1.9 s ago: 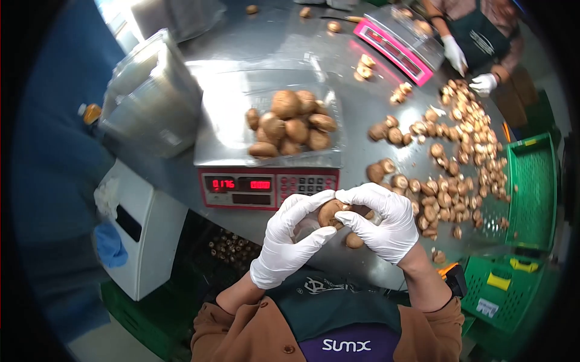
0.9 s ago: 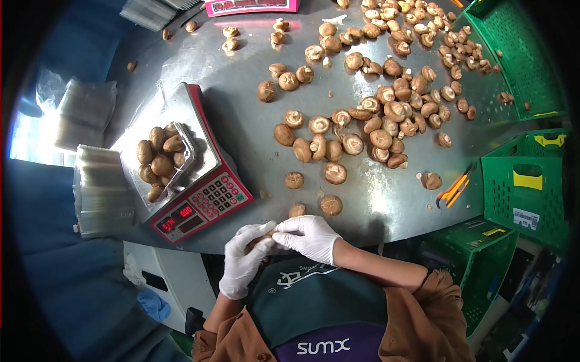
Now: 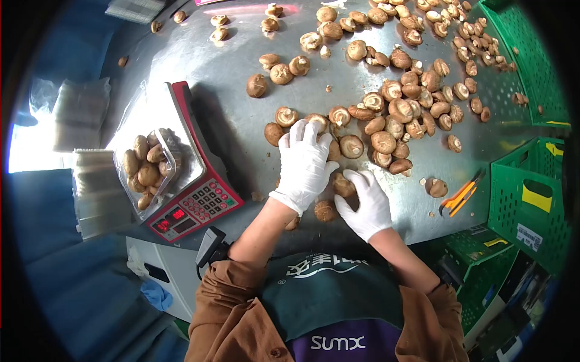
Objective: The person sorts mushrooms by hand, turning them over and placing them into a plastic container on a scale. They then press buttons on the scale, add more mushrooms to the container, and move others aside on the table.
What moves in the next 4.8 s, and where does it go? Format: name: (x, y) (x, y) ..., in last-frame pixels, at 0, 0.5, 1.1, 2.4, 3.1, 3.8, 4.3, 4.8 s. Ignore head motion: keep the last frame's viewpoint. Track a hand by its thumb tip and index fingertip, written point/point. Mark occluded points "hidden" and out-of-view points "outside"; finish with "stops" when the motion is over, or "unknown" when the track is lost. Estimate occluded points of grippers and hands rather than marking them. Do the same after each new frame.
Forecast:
brown mushroom: (343, 186) (356, 185) (331, 201) (332, 216) (337, 212) stops
brown mushroom: (333, 150) (321, 175) (306, 194) (308, 212) stops
brown mushroom: (284, 184) (284, 184) (284, 184) (285, 188) (280, 200) (273, 215) (271, 222) (269, 227)
brown mushroom: (274, 134) (274, 134) (274, 134) (274, 134) (288, 183) (278, 196) (279, 206) (281, 214)
brown mushroom: (297, 150) (297, 150) (297, 150) (297, 150) (307, 180) (300, 187) stops
brown mushroom: (317, 150) (317, 150) (317, 150) (317, 150) (317, 150) (312, 164) (281, 200) (302, 189)
left hand: (330, 166)/(329, 138) (316, 189)/(321, 153) (309, 211)/(309, 182) (291, 195)/(289, 177) (293, 182)/(291, 179) (274, 174)/(276, 155) (264, 214)/(260, 189) (293, 248)/(252, 210)
right hand: (339, 197)/(348, 172) (375, 179)/(351, 165) (335, 220)/(338, 176) (338, 222)/(337, 209) (342, 186)/(339, 166) (331, 168)/(313, 156) (289, 208)/(281, 192) (321, 222)/(326, 186)

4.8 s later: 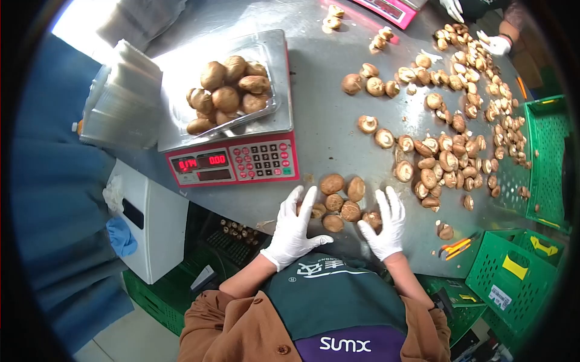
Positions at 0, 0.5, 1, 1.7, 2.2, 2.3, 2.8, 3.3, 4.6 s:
bunch of brown mushrooms: (343, 205) (337, 218) (212, 249) hidden hidden hidden hidden hidden hidden
left hand: (326, 239)/(313, 188) (331, 237)/(332, 191) (208, 261)/(179, 232) (166, 65)/(153, 59) (170, 119)/(169, 97) (179, 132)/(173, 114) (132, 126)/(126, 113) (92, 113)/(97, 113) unknown
right hand: (359, 224)/(380, 193) (335, 219)/(353, 192) (254, 243)/(246, 221) (366, 149)/(363, 134) (300, 107)/(301, 93) (277, 103)/(281, 99) (285, 94)/(289, 91) (341, 33)/(333, 34) unknown

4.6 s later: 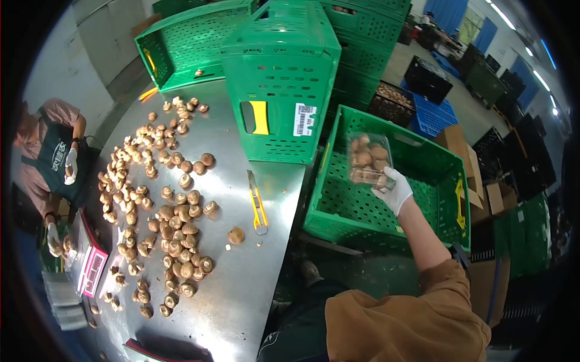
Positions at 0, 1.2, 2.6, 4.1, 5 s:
brown mushroom: (236, 236) (235, 235) (206, 207) hidden hidden

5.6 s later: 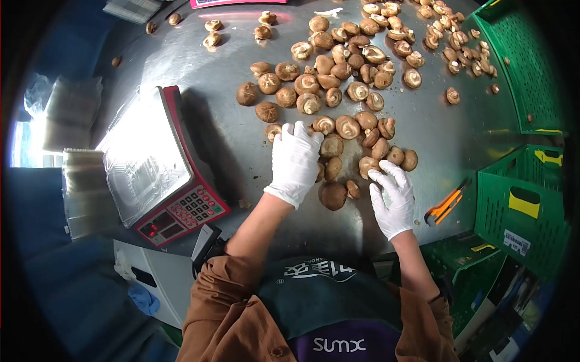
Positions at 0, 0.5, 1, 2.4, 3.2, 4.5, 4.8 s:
light brown mushroom: (333, 168) (333, 168) (333, 168) hidden (343, 187) (322, 198) hidden
brown mushroom: hidden hidden hidden hidden (397, 155) (446, 185) (414, 192)
left hand: (312, 152)/(314, 142) (246, 260)/(243, 257) (279, 233)/(278, 213) (365, 180)/(361, 157) (335, 194)/(347, 163) (337, 166)/(341, 163) (373, 145)/(376, 132)
right hand: (372, 187)/(372, 172) (355, 194)/(353, 182) (325, 218)/(334, 189) (378, 198)/(381, 196) (392, 164)/(398, 145) (456, 166)/(447, 165) (432, 162)/(435, 152)

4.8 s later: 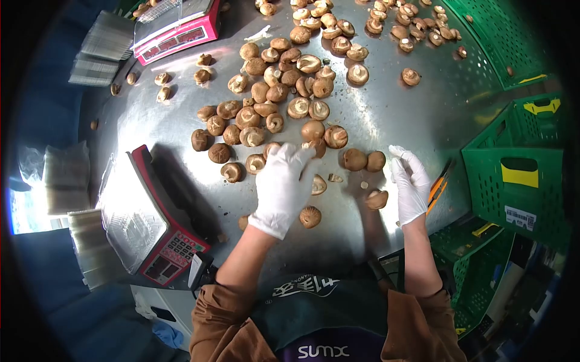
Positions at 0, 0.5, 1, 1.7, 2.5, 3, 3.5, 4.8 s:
pair of brown mushrooms: hidden hidden hidden (362, 88) (342, 122) (268, 186) (153, 232) hidden
handful of brown mushrooms: hidden hidden hidden (253, 89) (254, 147) (227, 214) (158, 260) (128, 238)
left hand: (313, 165)/(313, 150) (310, 139)/(308, 118) (285, 136)/(281, 133) (248, 97)/(246, 83) (233, 134)/(263, 102) (201, 193)/(228, 168) (144, 261)/(137, 235) (147, 268)/(114, 250)
right hand: (390, 162)/(391, 150) (328, 219)/(326, 197) (353, 148)/(357, 147) (364, 71)/(348, 65) (356, 90)/(330, 91) (258, 162)/(244, 154) (140, 225)/(139, 205) (231, 248)/(222, 233)

